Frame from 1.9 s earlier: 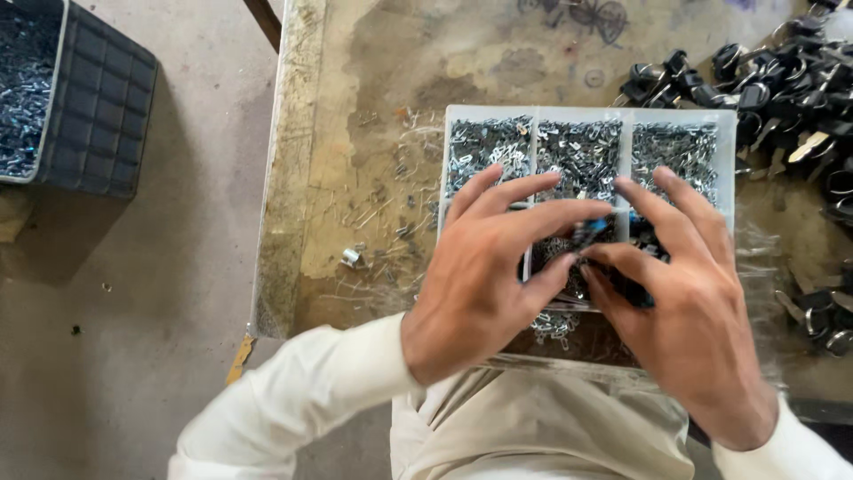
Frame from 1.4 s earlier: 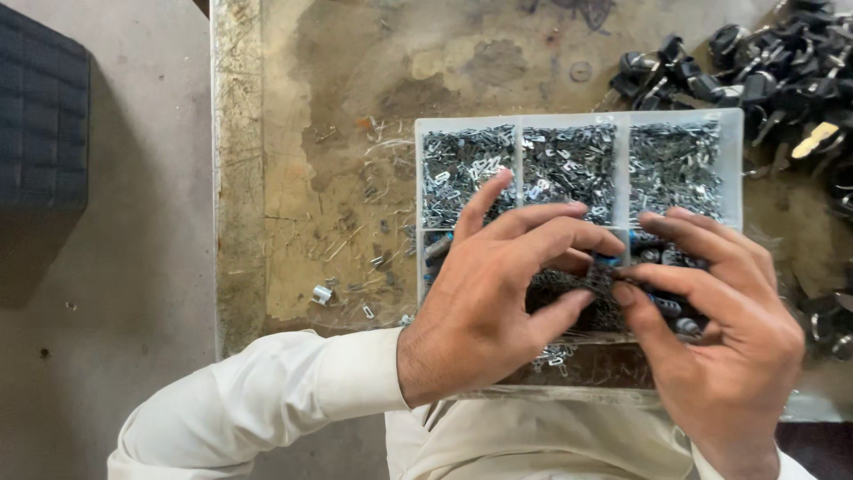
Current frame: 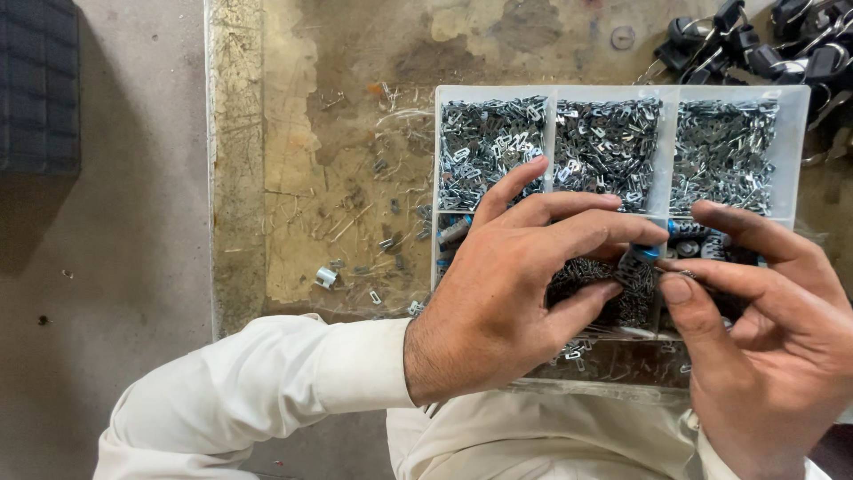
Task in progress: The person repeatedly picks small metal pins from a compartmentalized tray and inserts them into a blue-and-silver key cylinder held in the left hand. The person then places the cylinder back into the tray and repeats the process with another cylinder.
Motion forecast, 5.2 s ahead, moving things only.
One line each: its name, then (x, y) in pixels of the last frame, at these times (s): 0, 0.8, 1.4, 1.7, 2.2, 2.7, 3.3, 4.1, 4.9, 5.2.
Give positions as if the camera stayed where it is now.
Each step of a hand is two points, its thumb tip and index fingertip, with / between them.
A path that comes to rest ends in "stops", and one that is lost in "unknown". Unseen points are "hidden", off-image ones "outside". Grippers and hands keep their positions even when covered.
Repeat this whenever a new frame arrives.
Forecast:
grey lock cylinder with blue cap: (637, 265) (643, 266) (639, 266) (637, 267) (635, 266) (641, 270) (638, 268) (635, 274) (573, 279) outside
left hand: (617, 302)/(661, 230) (623, 309)/(657, 240) (621, 306)/(653, 234) (625, 310)/(657, 234) (624, 306)/(654, 231) (627, 313)/(653, 241) (631, 310)/(655, 237) (617, 310)/(658, 250) (562, 308)/(591, 238) outside
right hand: (664, 281)/(676, 269) (657, 278)/(679, 266) (656, 291)/(670, 286) (653, 290)/(670, 285) (661, 284)/(674, 282) (659, 290)/(674, 289) (648, 283)/(670, 271) (652, 298)/(672, 293) (692, 340)/(707, 307) (849, 360)/outside

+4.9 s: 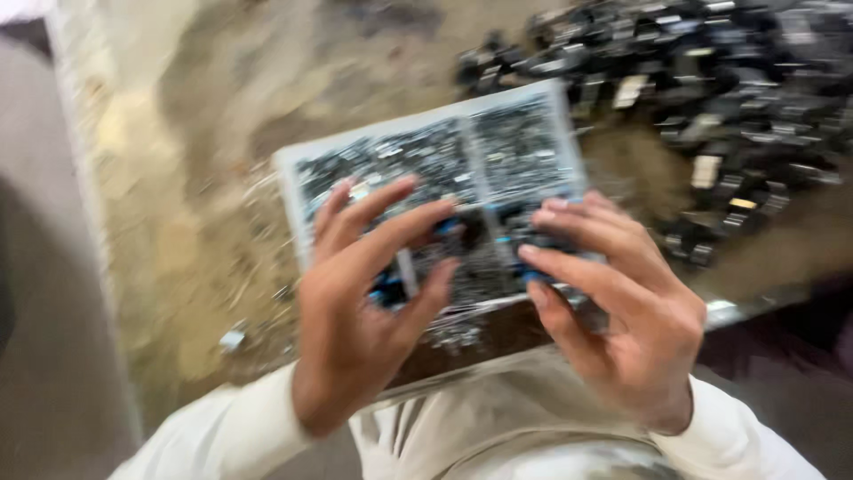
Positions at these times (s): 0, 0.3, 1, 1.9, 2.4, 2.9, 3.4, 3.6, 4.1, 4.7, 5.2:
grey lock cylinder with blue cap: (444, 235) outside (563, 447) (543, 429) (398, 402) (387, 398) (458, 399) (486, 408) (511, 418) (523, 407) (527, 409)
black-headed keys on a ring: hidden hidden (803, 232) (635, 250) stops
left hand: (447, 263)/(444, 197) outside/(448, 449) outside/(563, 419) (556, 462)/(542, 399) (417, 427)/(393, 380) (403, 422)/(380, 375) (471, 426)/(450, 375) (499, 439)/(481, 381) (517, 447)/(506, 390) (531, 441)/(518, 385) (537, 440)/(521, 384)
right hand: (539, 265)/(540, 235) (685, 267)/(705, 218) (833, 230)/(826, 215) (641, 286)/(655, 260) (430, 398)/(404, 369) (415, 379)/(388, 344) (481, 410)/(478, 384) (514, 416)/(515, 395) (524, 417)/(527, 399) (601, 344)/(605, 326) (562, 396)/(567, 378)

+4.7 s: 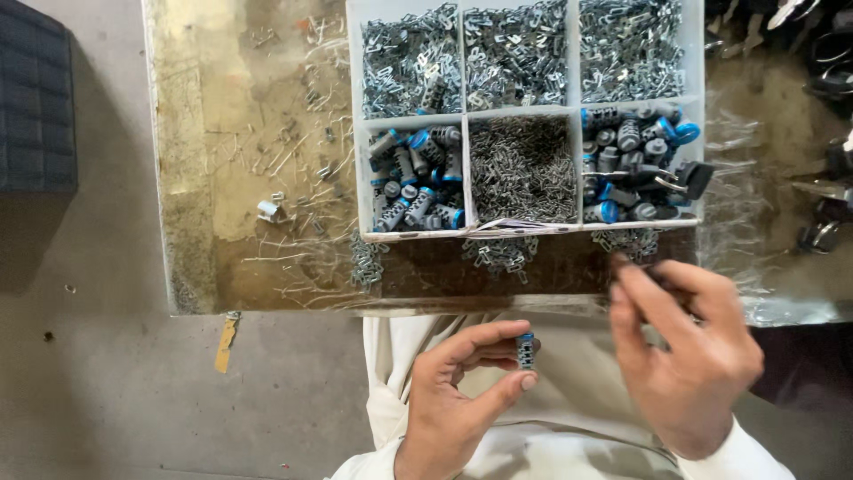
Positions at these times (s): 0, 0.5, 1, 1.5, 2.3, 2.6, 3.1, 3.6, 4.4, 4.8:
grey lock cylinder with blue cap: (525, 351) (529, 351) (530, 350) (520, 346) (514, 344) (512, 346) (410, 327) (408, 327) (450, 335) (446, 333)
left hand: (530, 384)/(522, 329) (537, 382)/(525, 326) (534, 380)/(525, 324) (528, 378)/(515, 318) (522, 373)/(509, 316) (517, 377)/(509, 320) (424, 352)/(406, 306) (419, 352)/(404, 305) (461, 365)/(443, 311) (456, 363)/(439, 307)
right hand: (615, 288)/(621, 266) (568, 341)/(575, 321) (545, 357)/(552, 336) (541, 353)/(542, 329) (538, 354)/(545, 334) (534, 352)/(534, 330) (428, 303)/(391, 259) (433, 282)/(419, 247) (479, 341)/(477, 324) (464, 334)/(454, 309)

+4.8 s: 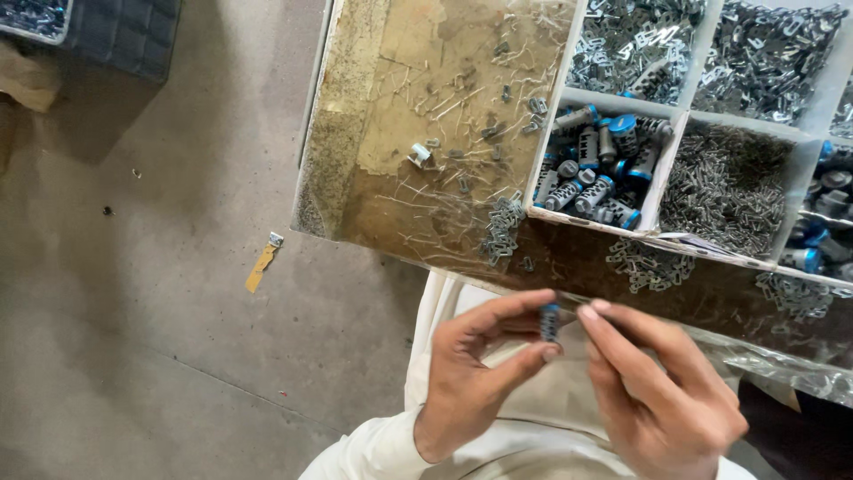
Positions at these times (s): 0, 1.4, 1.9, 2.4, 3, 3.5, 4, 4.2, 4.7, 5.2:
grey lock cylinder with blue cap: (549, 323) (614, 354) (604, 347) (620, 354) (622, 355) (650, 371) (616, 371) (613, 370) (626, 364) (638, 367)
black-headed keys on a ring: (838, 229) (838, 229) (838, 229) (838, 229) (838, 229) (838, 229) (838, 229) outside (695, 371) (688, 382)
left hand: (553, 356)/(546, 294) (617, 387)/(616, 322) (611, 381)/(601, 323) (624, 388)/(618, 326) (624, 390)/(624, 324) (633, 393)/(648, 354) (610, 393)/(616, 356) (612, 390)/(614, 356) (622, 387)/(625, 352) (623, 378)/(630, 352)
right hand: (582, 330)/(586, 302) (626, 376)/(633, 354) (660, 337)/(672, 308) (642, 369)/(656, 350) (642, 381)/(647, 355) (656, 381)/(678, 344) outside outside (714, 371)/(718, 352) (682, 386)/(702, 358)

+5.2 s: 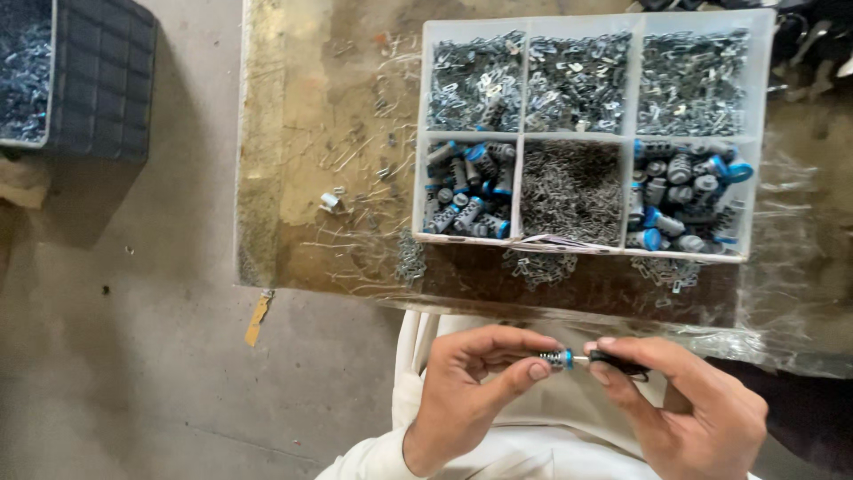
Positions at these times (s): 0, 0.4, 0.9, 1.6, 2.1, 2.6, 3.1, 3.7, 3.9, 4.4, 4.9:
grey lock cylinder with blue cap: (556, 359) (557, 378) hidden hidden hidden hidden hidden hidden hidden hidden hidden
black-headed keys on a ring: (614, 363) (587, 382) hidden hidden hidden hidden hidden hidden hidden hidden hidden
grey lock cylinder with blue cap: hidden hidden (465, 186) (601, 293) (594, 143) (599, 163) (592, 165) (588, 171) stops
left hand: (542, 371)/(549, 346) (543, 367)/(549, 354) (466, 210)/(458, 171) (575, 330)/(588, 264) (579, 177)/(605, 113) (585, 198)/(608, 137) (583, 200)/(604, 130) (580, 208)/(598, 142) (582, 207)/(599, 141) (585, 205)/(603, 132) (582, 213)/(599, 141)
right hand: (599, 369)/(613, 340) (581, 385)/(595, 360) (566, 426)/(549, 397) (603, 305)/(612, 261) (598, 210)/(605, 168) (617, 205)/(631, 177) (615, 202)/(631, 177) (613, 213)/(631, 195) (614, 210)/(629, 192) (624, 207)/(633, 188) (623, 209)/(638, 203)

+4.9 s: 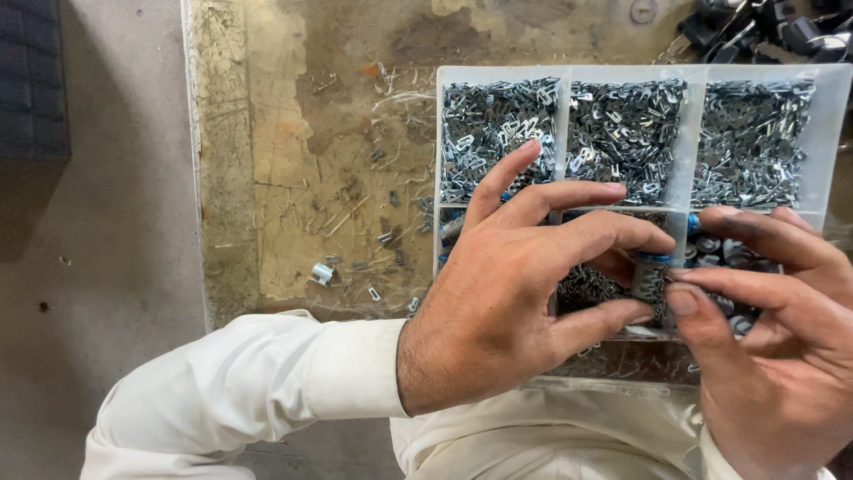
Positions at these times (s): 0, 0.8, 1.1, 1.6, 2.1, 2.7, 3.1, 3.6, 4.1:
grey lock cylinder with blue cap: (650, 275) (648, 273) (649, 274) (648, 278) (647, 292) (636, 270) (640, 281) (635, 281) (642, 282)
left hand: (632, 318)/(664, 240) (623, 311)/(666, 243) (627, 316)/(672, 252) (633, 326)/(668, 250) (640, 335)/(662, 263) (621, 310)/(658, 243) (618, 322)/(659, 256) (628, 329)/(652, 253) (630, 329)/(657, 250)
right hand: (670, 296)/(687, 286) (671, 293)/(684, 287) (671, 292)/(686, 288) (679, 287)/(688, 288) (673, 288)/(681, 295) (639, 294)/(661, 274) (655, 301)/(673, 293) (649, 288)/(672, 301) (641, 291)/(669, 296)

